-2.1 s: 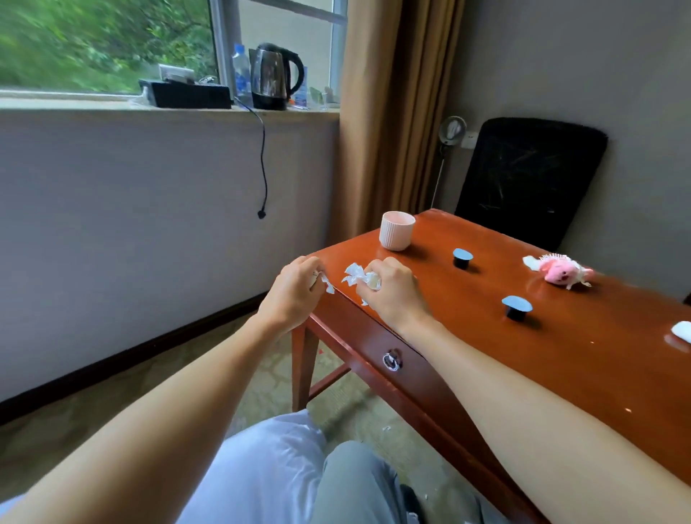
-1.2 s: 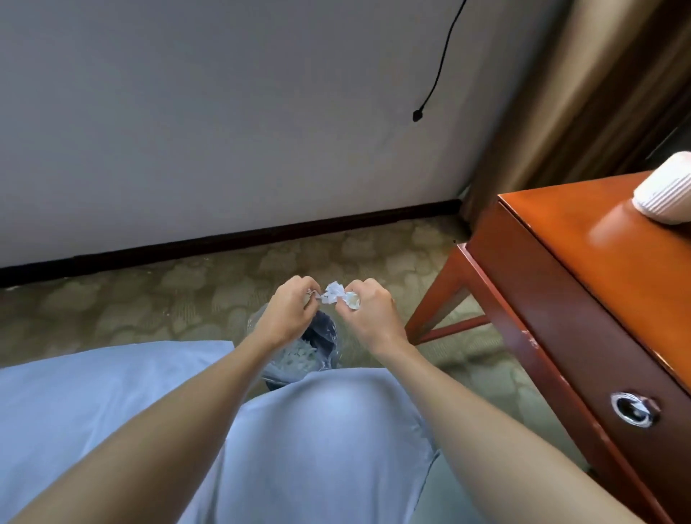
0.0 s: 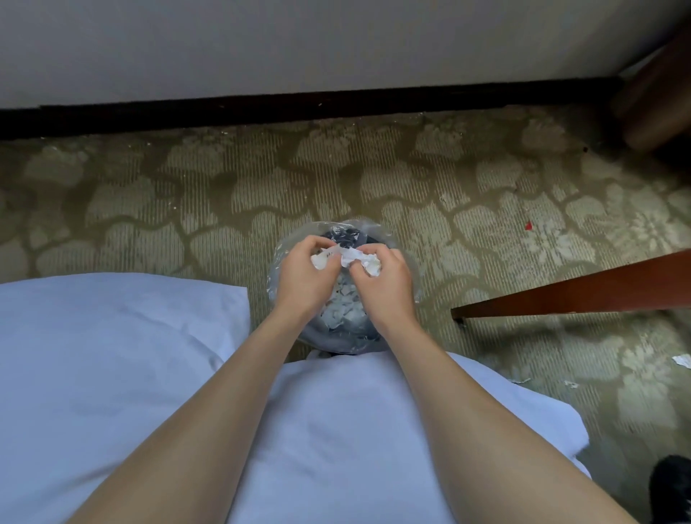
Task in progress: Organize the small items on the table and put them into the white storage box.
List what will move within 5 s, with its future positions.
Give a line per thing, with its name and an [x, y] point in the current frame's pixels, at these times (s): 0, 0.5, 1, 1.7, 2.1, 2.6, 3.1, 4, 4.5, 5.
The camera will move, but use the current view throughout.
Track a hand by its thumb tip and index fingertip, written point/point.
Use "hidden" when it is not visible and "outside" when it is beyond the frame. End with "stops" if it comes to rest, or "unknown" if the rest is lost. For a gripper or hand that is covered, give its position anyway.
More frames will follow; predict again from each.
left hand: [336, 252]/[337, 247] [341, 261]/[335, 245] [327, 258]/[338, 244] [375, 288]/[384, 270] [491, 405]/[517, 367] unknown
right hand: [355, 263]/[355, 253] [354, 261]/[360, 241] [353, 269]/[357, 250] [440, 324]/[429, 293] outside/[642, 432] unknown

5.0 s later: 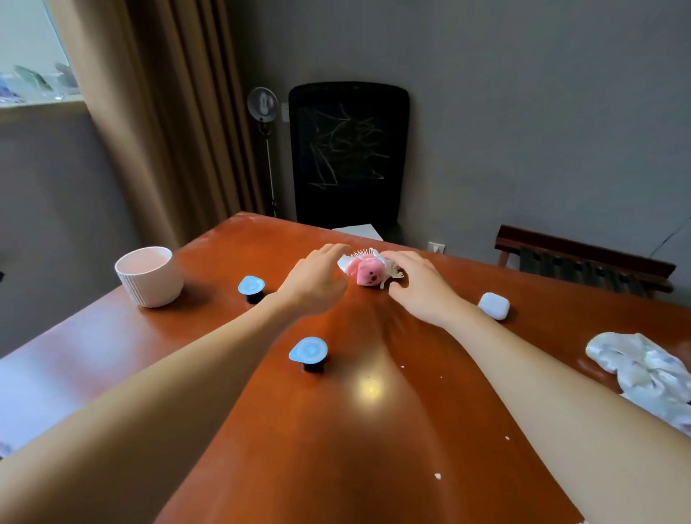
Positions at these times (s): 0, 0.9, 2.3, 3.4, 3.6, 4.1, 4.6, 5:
bunch of torn white paper strips: [344, 263] [337, 272] [484, 375] [601, 419] [582, 412] [601, 412] [606, 435] [600, 453]
large bunch of torn white paper scraps: [664, 408] [664, 408] [664, 408] [664, 408] [664, 408] [664, 408] [594, 444] [595, 419]
left hand: [339, 276]/[349, 247] [336, 279]/[342, 255] [515, 399]/[513, 360] [677, 474]/[684, 417] [645, 462]/[644, 421] [674, 473]/[651, 398] [646, 469]/[637, 433] [601, 469]/[628, 475]
right hand: [391, 281]/[384, 249] [393, 278]/[386, 274] [584, 399]/[566, 362] outside [687, 445]/[662, 431] outside/[678, 414] outside outside

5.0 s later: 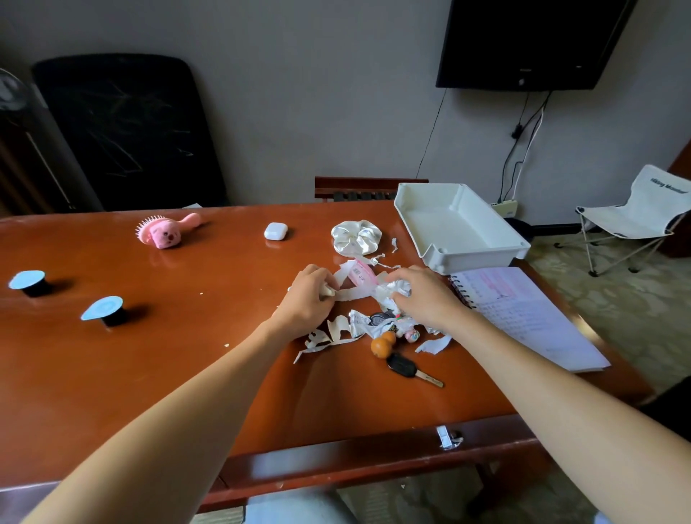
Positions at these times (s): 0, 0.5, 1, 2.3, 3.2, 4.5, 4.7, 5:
bunch of torn white paper strips: [327, 290] [327, 303] [339, 309] [343, 309] [339, 307] [337, 315] [334, 314] [332, 318]
large bunch of torn white paper scraps: [393, 294] [393, 292] [388, 295] [398, 287] [406, 286] [416, 278] [419, 277] [412, 297]
left hand: [327, 297]/[336, 292] [343, 305]/[343, 295] [356, 312]/[358, 307] [357, 311]/[344, 298] [339, 313]/[352, 293] [347, 298]/[340, 305] [349, 297]/[341, 305] [356, 328]/[342, 312]
right hand: [396, 294]/[383, 279] [396, 290]/[379, 278] [396, 293]/[384, 288] [397, 286]/[387, 275] [407, 270]/[408, 277] [421, 261]/[418, 265] [425, 263]/[420, 265] [418, 295]/[410, 301]

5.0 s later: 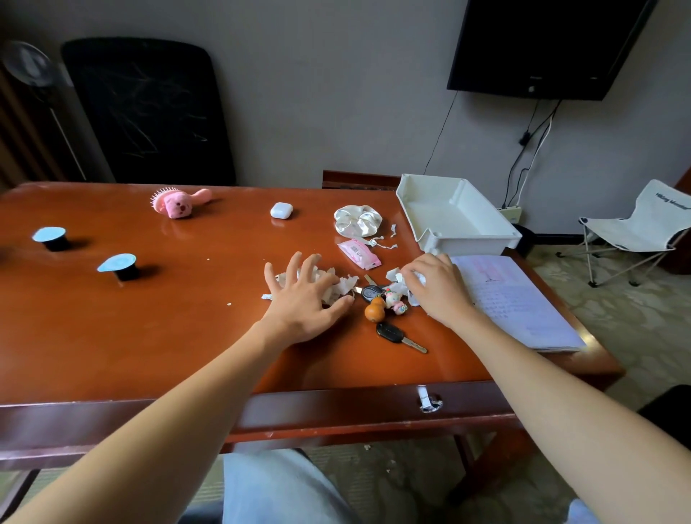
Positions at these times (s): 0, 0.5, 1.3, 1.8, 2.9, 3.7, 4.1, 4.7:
bunch of torn white paper strips: [328, 286] [331, 290] [328, 295] [317, 271] outside outside outside outside
large bunch of torn white paper scraps: [407, 281] [399, 285] [409, 286] [403, 261] [78, 285] outside outside outside
left hand: [349, 296]/[338, 283] [343, 293]/[329, 285] [329, 299]/[320, 296] [319, 278]/[311, 272] outside outside outside outside
right hand: [410, 272]/[403, 278] [408, 276]/[390, 272] [406, 270]/[415, 277] [401, 235]/[406, 244] [38, 249]/[64, 264] outside outside outside

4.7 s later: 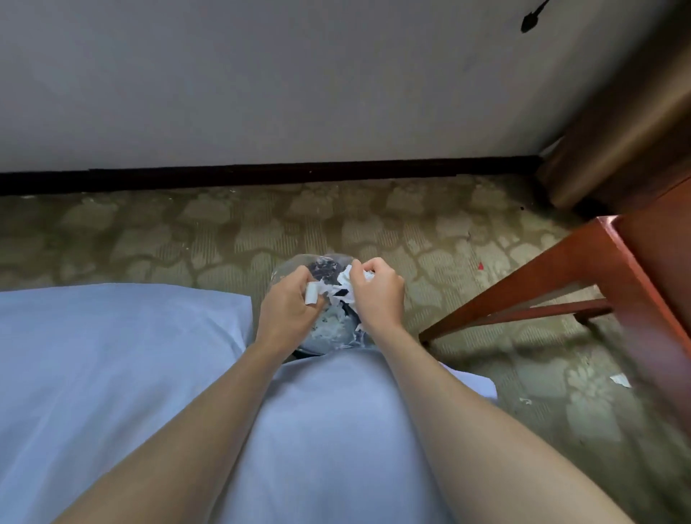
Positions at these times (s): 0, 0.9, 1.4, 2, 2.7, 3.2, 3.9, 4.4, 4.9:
large bunch of torn white paper scraps: [350, 283] [333, 272] [330, 268] hidden hidden hidden hidden hidden hidden
left hand: [320, 297]/[308, 295] [322, 280]/[317, 273] [324, 291]/[319, 268] [320, 283]/[321, 268] [357, 314]/[368, 294] [539, 374]/[561, 338] unknown
right hand: [358, 263]/[358, 282] [339, 269]/[336, 273] [350, 262]/[334, 273] [354, 270]/[340, 277] [425, 313]/[406, 304] outside unknown

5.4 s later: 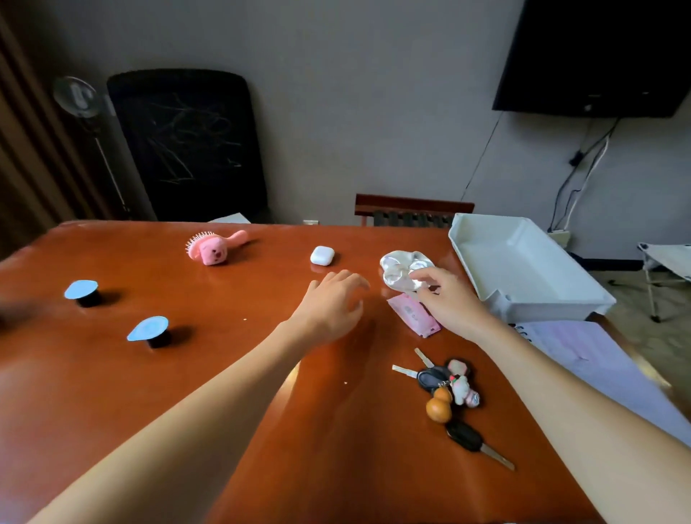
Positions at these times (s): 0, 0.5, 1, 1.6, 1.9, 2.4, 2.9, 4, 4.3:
few thin white paper shreds: [430, 302] [430, 302] [431, 294] [444, 304] [449, 308] [450, 310] [362, 323] outside outside
left hand: [361, 298]/[371, 287] [388, 289]/[404, 281] [418, 291]/[431, 285] [440, 301]/[445, 296] [440, 300]/[441, 300] [443, 299]/[440, 297] [361, 307]/[363, 302] outside outside
right hand: [418, 286]/[408, 274] [423, 284]/[415, 268] [442, 301]/[436, 280] [457, 307]/[448, 296] [462, 314]/[454, 294] [459, 305]/[447, 288] [373, 306]/[358, 294] outside outside

